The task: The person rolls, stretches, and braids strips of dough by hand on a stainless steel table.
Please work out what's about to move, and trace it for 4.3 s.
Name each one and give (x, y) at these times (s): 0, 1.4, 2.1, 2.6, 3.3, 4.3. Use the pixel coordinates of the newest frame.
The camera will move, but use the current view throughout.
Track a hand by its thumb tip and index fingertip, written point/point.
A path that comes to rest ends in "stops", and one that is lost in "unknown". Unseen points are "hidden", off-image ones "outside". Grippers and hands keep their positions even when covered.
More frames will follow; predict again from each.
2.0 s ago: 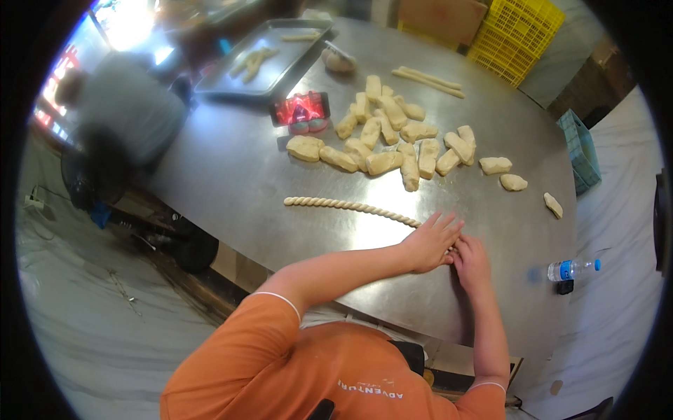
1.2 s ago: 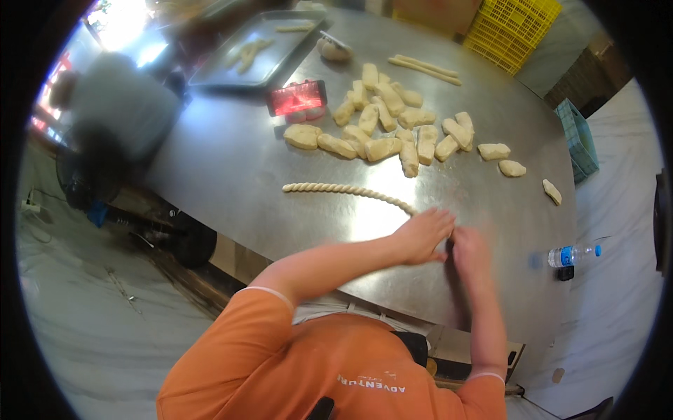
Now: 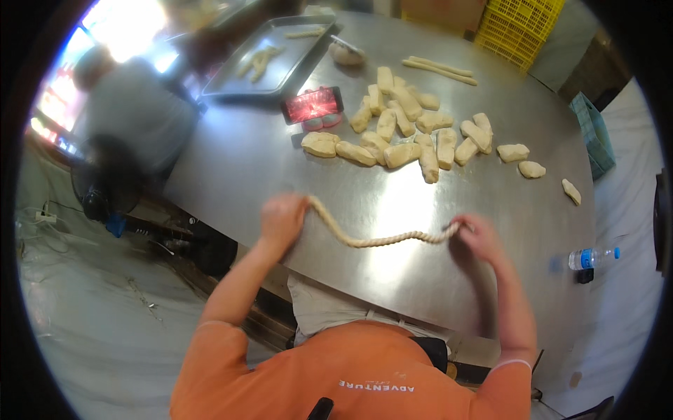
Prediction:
long twisted dough rope: (376, 243) (389, 193) (364, 225) (411, 247) (391, 197) (411, 144)
left hand: (306, 217)/(303, 207) (282, 210)/(275, 195) (309, 227)/(308, 212) (300, 218)/(300, 217) (276, 220)/(271, 206) (237, 187)/(239, 182)
right hand: (460, 235)/(455, 230) (503, 235)/(508, 225) (420, 223)/(425, 224) (509, 238)/(507, 245) (501, 243)/(505, 229) (567, 259)/(564, 260)

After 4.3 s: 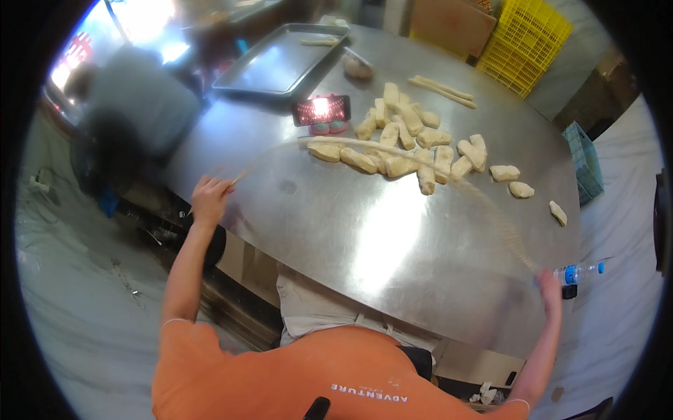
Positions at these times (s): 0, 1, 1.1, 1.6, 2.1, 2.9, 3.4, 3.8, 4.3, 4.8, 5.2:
long twisted dough rope: (405, 154) (391, 187) (392, 182) (395, 281) (394, 187) (397, 214) (383, 272) (394, 216) (407, 276) (384, 282) (413, 218)
left hand: (233, 183)/(236, 178) (268, 184)/(264, 181) (269, 187)/(265, 184) (332, 215)/(337, 222) (273, 192)/(273, 180) (269, 169)/(266, 160) (224, 183)/(226, 177) (270, 176)/(268, 172) (266, 239)/(270, 232) (249, 155)/(247, 149) (268, 210)/(261, 193)
right hand: (548, 269)/(545, 270) (477, 261)/(479, 255) (466, 273)/(470, 267) (519, 259)/(515, 262) (467, 292)/(475, 275) (495, 256)/(500, 260) (575, 283)/(570, 288) (510, 291)/(514, 293) (560, 319)/(560, 316) (553, 268)/(552, 270) (526, 302)/(527, 303)

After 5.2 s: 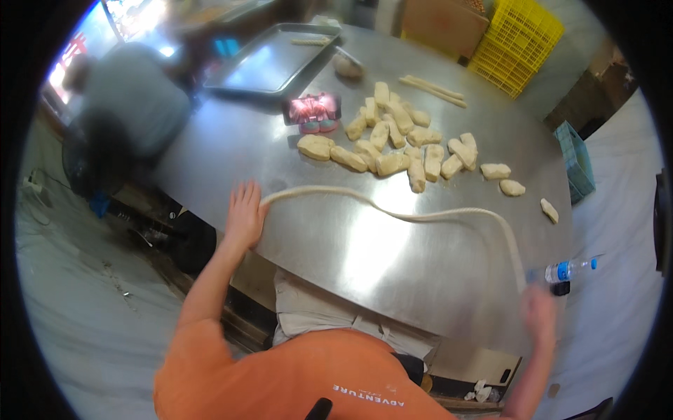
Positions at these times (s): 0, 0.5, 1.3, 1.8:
long twisted dough rope: (408, 217) (387, 225) (413, 282) (381, 292)
left hand: (261, 208)/(254, 191) (198, 177)/(196, 175) (254, 232)/(258, 222) (229, 144)/(226, 143)
right hand: (522, 303)/(523, 304) (555, 325)/(556, 325) (576, 326)/(578, 312) (587, 266)/(584, 267)

